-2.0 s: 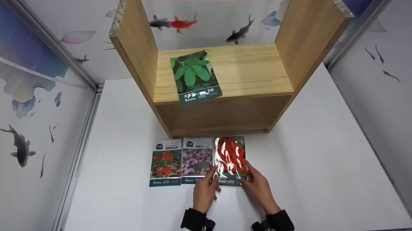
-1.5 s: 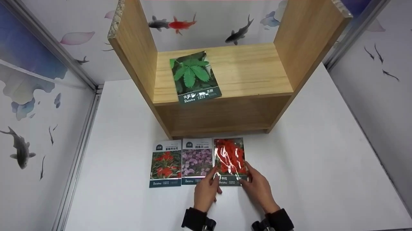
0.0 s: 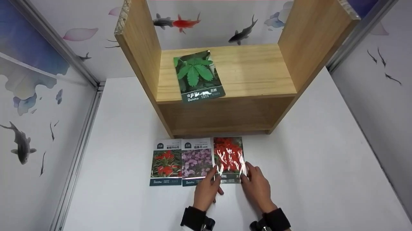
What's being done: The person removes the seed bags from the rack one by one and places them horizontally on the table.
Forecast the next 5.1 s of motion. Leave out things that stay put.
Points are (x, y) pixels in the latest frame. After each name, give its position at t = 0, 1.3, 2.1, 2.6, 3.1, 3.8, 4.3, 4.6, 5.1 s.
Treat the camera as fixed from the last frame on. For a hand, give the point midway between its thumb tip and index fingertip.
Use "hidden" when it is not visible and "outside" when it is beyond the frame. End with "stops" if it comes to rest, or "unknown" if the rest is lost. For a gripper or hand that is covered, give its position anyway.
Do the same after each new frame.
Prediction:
green leaf seed packet: (199, 76) (199, 76) (199, 76) (199, 76) (198, 77) (202, 80) (205, 84) (209, 90) (217, 97)
glossy red flower seed packet: (229, 160) (232, 169) stops
left hand: (222, 170) (189, 131) (185, 106) (184, 98) (188, 89) (190, 91) (192, 99) (196, 102) (202, 110)
right hand: (247, 169) (243, 128) (241, 105) (235, 95) (224, 88) (225, 91) (227, 96) (230, 99) (239, 108)

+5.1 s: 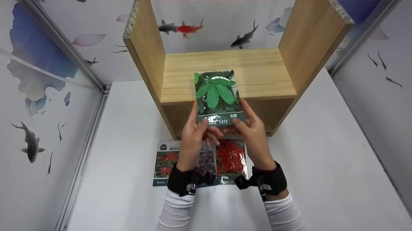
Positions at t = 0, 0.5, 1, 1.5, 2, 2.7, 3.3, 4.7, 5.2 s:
green leaf seed packet: (219, 99) (225, 109) (234, 121) (241, 128) (247, 135) (251, 139) (252, 142) (261, 154) (263, 157)
left hand: (204, 111) (211, 122) (218, 135) (224, 145) (229, 153) (236, 158) (238, 160) (249, 166) (253, 170)
right hand: (240, 109) (246, 120) (255, 131) (264, 140) (270, 147) (274, 150) (273, 154) (279, 164) (282, 167)

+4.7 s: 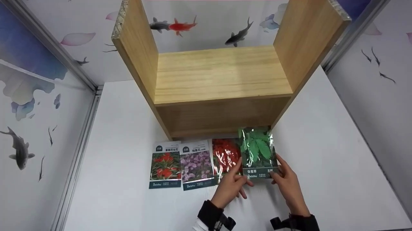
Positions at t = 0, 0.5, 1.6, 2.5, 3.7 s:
green leaf seed packet: (258, 153) (260, 156) (263, 159) (261, 160) (260, 161)
left hand: (246, 166) (251, 169) stops

